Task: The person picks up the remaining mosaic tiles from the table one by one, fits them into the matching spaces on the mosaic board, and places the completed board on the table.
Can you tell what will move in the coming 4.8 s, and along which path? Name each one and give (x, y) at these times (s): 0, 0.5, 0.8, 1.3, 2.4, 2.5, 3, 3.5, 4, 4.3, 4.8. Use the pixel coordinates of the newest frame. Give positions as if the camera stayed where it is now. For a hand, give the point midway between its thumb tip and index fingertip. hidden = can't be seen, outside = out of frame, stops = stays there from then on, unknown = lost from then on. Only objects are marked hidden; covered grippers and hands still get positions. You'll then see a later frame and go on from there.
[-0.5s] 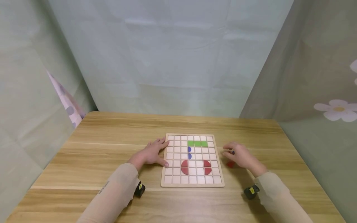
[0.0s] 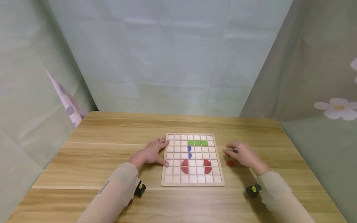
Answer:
blue semicircle tile: (235, 151) (235, 151) (235, 151) (234, 152) (232, 153) (232, 152) (233, 151) (233, 151) (232, 150) (231, 150) (227, 149)
right hand: (221, 150) (224, 148) (226, 148) (229, 152) (226, 154) (226, 154) (227, 155) (225, 153) (225, 153) (224, 152) (220, 151)

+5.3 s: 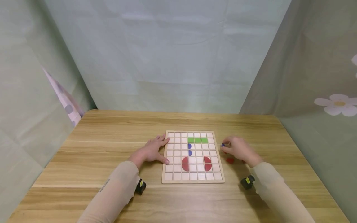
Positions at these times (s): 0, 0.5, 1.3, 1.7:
blue semicircle tile: (223, 145) (220, 144) (216, 145) (214, 144)
right hand: (216, 147) (213, 146) (208, 147) (206, 147)

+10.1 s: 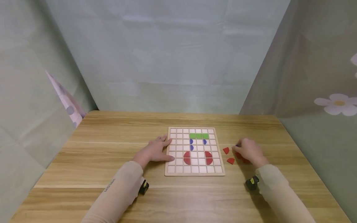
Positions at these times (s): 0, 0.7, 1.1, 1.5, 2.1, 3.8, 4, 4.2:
blue semicircle tile: (235, 146) (235, 145) (232, 144) (229, 144) (225, 144) (213, 145) stops
right hand: (230, 149) (228, 147) (225, 147) (222, 147) (217, 147) (205, 147) stops

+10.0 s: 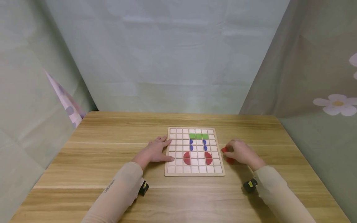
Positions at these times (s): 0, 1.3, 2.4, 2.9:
red quarter-circle tile: (224, 150) (216, 150) (210, 150) (207, 152)
right hand: (219, 152) (209, 151) (204, 153) (202, 154)

